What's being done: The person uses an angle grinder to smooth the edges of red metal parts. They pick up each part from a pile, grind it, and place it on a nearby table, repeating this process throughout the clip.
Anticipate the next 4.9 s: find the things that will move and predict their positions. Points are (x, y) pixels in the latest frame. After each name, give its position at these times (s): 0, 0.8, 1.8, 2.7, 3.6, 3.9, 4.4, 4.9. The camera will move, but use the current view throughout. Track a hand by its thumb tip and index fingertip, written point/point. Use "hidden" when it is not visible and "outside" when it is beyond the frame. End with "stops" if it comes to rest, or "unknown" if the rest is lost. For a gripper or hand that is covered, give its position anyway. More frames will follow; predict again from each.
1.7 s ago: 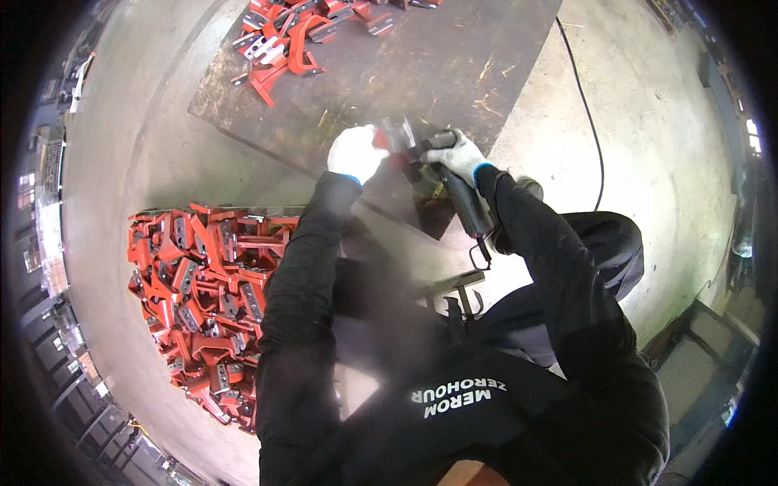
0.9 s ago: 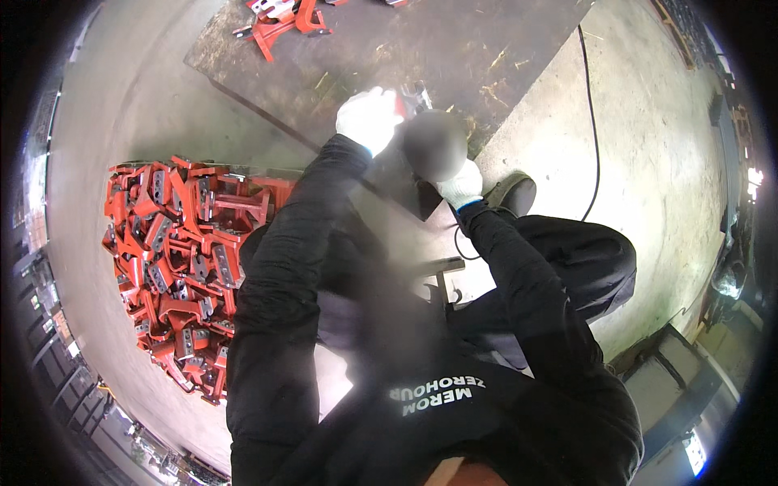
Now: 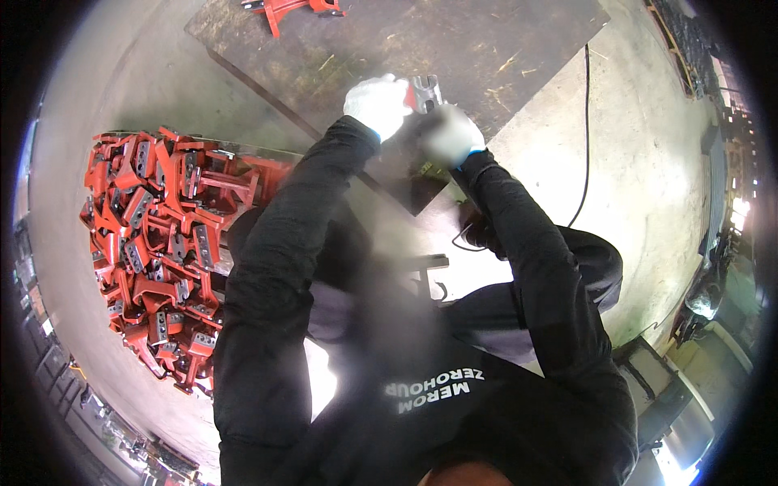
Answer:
black angle grinder: (442, 136) (446, 134) (435, 129) (571, 140) (592, 144) (580, 124) (562, 123) (561, 139)
red metal bracket: (416, 96) (420, 98) (413, 100) (393, 102) outside stops
left hand: (407, 107)/(398, 86) (408, 109)/(401, 84) (406, 109)/(399, 86) (384, 89)/(378, 77) (245, 242)/(239, 240) (226, 249)/(233, 240) (215, 234)/(214, 228) (218, 236)/(219, 230)
right hand: (429, 130)/(433, 132) (430, 142)/(453, 112) (432, 104)/(439, 76) (584, 94)/(576, 95) (625, 101)/(608, 89) (605, 85)/(589, 72) (581, 74)/(567, 71) (590, 88)/(576, 69)

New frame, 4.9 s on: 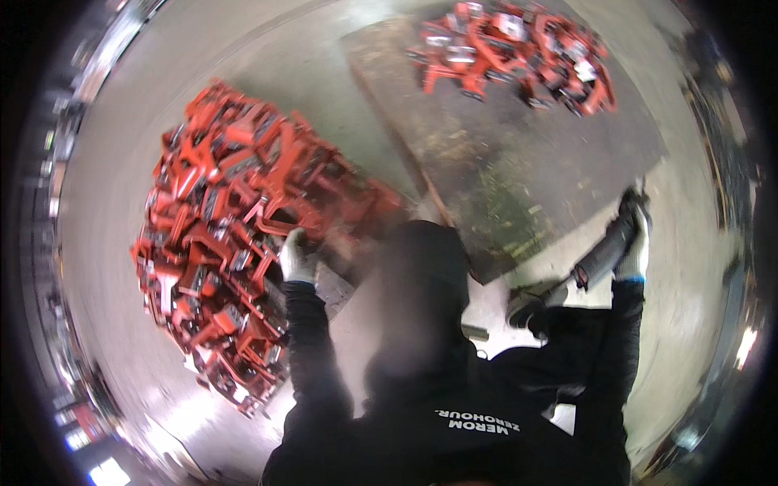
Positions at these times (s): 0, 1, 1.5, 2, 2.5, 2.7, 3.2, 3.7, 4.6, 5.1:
black angle grinder: (610, 245) (582, 253) (581, 257) (576, 244) (577, 248) (577, 251) (579, 253) (572, 253) (577, 250) (574, 255)
red metal bracket: (304, 231) (522, 169) (530, 158) (530, 153) (527, 154) (528, 157) (529, 158) (527, 156) (528, 168) (526, 153)
left hand: (300, 232)/(302, 228) (501, 176)/(501, 152) (515, 170)/(513, 139) (510, 166)/(513, 134) (504, 162)/(509, 132) (501, 159)/(510, 133) (505, 162)/(514, 136) (502, 162)/(510, 136) (504, 170)/(519, 143) (504, 160)/(507, 133)
right hand: (638, 210)/(631, 195) (595, 215)/(591, 202) (590, 218)/(579, 213) (574, 222)/(586, 193) (577, 228)/(581, 201) (575, 230)/(584, 202) (580, 233)/(584, 205) (569, 235)/(579, 205) (576, 227)/(584, 201) (574, 231)/(579, 207)

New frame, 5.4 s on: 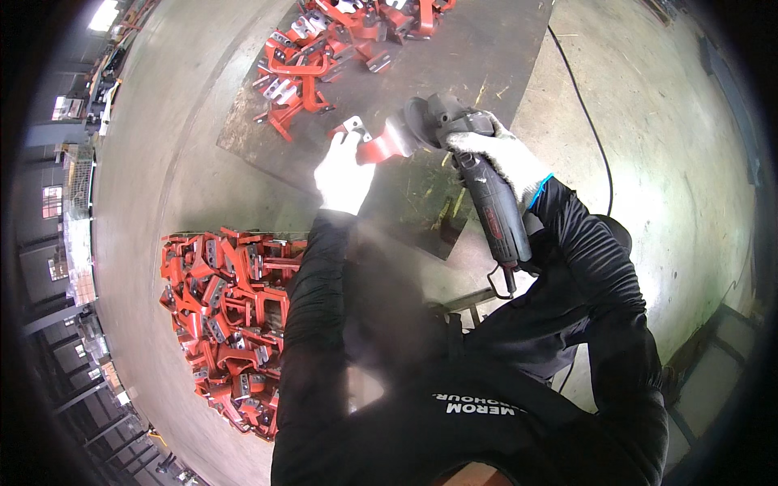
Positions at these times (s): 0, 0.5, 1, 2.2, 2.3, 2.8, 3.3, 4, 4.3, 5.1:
black angle grinder: (480, 180) (489, 191) (478, 175) (436, 124) (436, 125) (437, 125) (440, 123) (467, 145) (443, 168) (467, 187)
red metal bracket: (377, 145) (347, 137) (416, 189) (435, 163) (433, 161) (427, 160) (419, 154) (375, 153) stops
left hand: (370, 156)/(355, 132) (352, 142)/(321, 130) (399, 157)/(409, 164) (405, 151)/(424, 144) (405, 152)/(418, 145) (408, 161)/(418, 149) (414, 170)/(414, 146) (348, 152)/(358, 148) (349, 152)/(360, 155) (355, 156)/(365, 153)
right hand: (459, 143)/(462, 121) (462, 152)/(466, 136) (452, 146)/(469, 98) (445, 160)/(447, 105) (448, 160)/(446, 105) (447, 162)/(447, 106) (452, 165)/(450, 112) (450, 168)/(465, 104) (429, 196)/(433, 128) (438, 172)/(447, 121)

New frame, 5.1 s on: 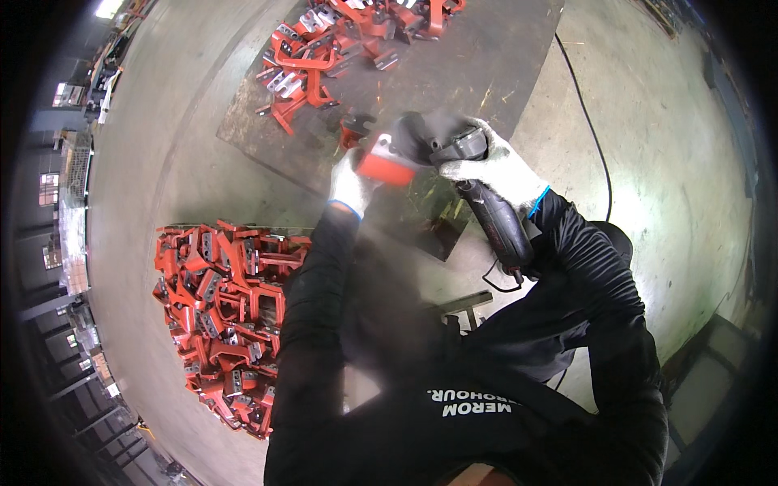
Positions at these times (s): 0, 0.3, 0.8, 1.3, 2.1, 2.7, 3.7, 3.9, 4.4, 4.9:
black angle grinder: (474, 188) (486, 191) (452, 153) (451, 163) (465, 166) (497, 172) (448, 174) (456, 183) (454, 193) (458, 176)
red metal bracket: (379, 156) (370, 147) (387, 149) (383, 144) (365, 142) (394, 154) (395, 171) (396, 168) (401, 157) (402, 159)
left hand: (360, 153)/(370, 150) (353, 151)/(363, 143) (380, 143)/(392, 135) (382, 155)/(389, 146) (360, 143)/(376, 136) (387, 155)/(374, 148) (393, 177)/(377, 164) (394, 175)/(379, 161) (400, 167)/(386, 153) (398, 166)/(383, 152)
right hand: (447, 172)/(457, 121) (460, 175)/(468, 136) (425, 173)/(444, 107) (432, 184)/(443, 124) (449, 192)/(457, 125) (470, 170)/(485, 127) (391, 145)/(393, 139) (412, 152)/(412, 143) (447, 198)/(457, 166) (448, 183)/(456, 146)

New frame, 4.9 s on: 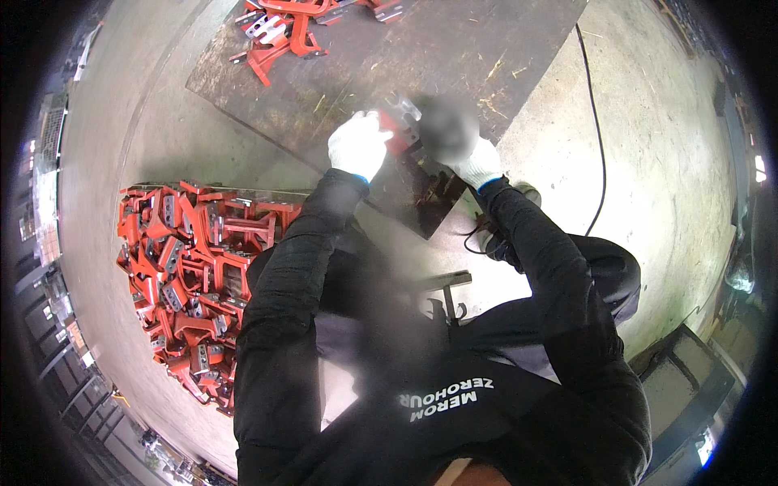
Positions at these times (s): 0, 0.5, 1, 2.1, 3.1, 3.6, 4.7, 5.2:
black angle grinder: (452, 148) (438, 145) (448, 153) (425, 137) (419, 126) (449, 145) (573, 131) (569, 122)
red metal bracket: hidden hidden hidden hidden hidden hidden (229, 319) (235, 274)
left hand: (388, 132)/(372, 113) (390, 132)/(375, 113) (392, 130)/(378, 115) (387, 131)/(372, 114) (382, 132)/(368, 112) (392, 136)/(373, 114) (254, 250)/(239, 244) (259, 258)/(261, 247)
right hand: (440, 154)/(455, 115) (403, 147)/(417, 105) (438, 169)/(451, 147) (418, 141)/(425, 101) (410, 132)/(417, 100) (447, 161)/(459, 122) (596, 66)/(583, 55) (577, 63)/(566, 62)

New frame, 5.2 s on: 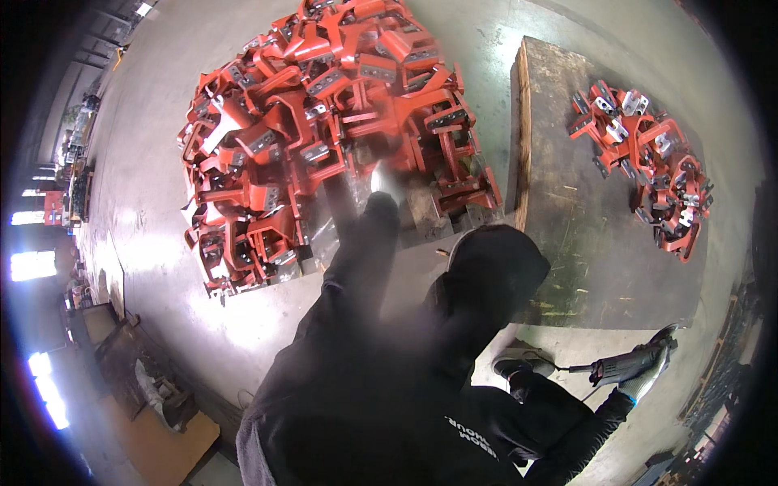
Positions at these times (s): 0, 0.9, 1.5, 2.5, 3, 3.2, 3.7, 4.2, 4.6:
black angle grinder: (632, 362) (617, 367) (610, 365) (605, 350) (610, 359) (597, 357) (609, 350) (603, 354) (604, 356)
red metal bracket: (374, 148) (418, 190) (397, 193) (632, 277) (635, 275) (646, 266) stops
left hand: (391, 164)/(398, 161) (400, 180)/(401, 172) (390, 188)/(400, 170) (595, 249)/(612, 230) (596, 239)/(613, 228) (607, 240)/(618, 222) (610, 249)/(621, 225) stops
right hand: (666, 348)/(661, 342) (654, 350)/(651, 348) (642, 357)/(643, 352) (632, 330)/(638, 314) (632, 339)/(637, 325) (623, 336)/(624, 319) (626, 331)/(640, 317) (621, 335)/(633, 318) (625, 338)/(633, 319)

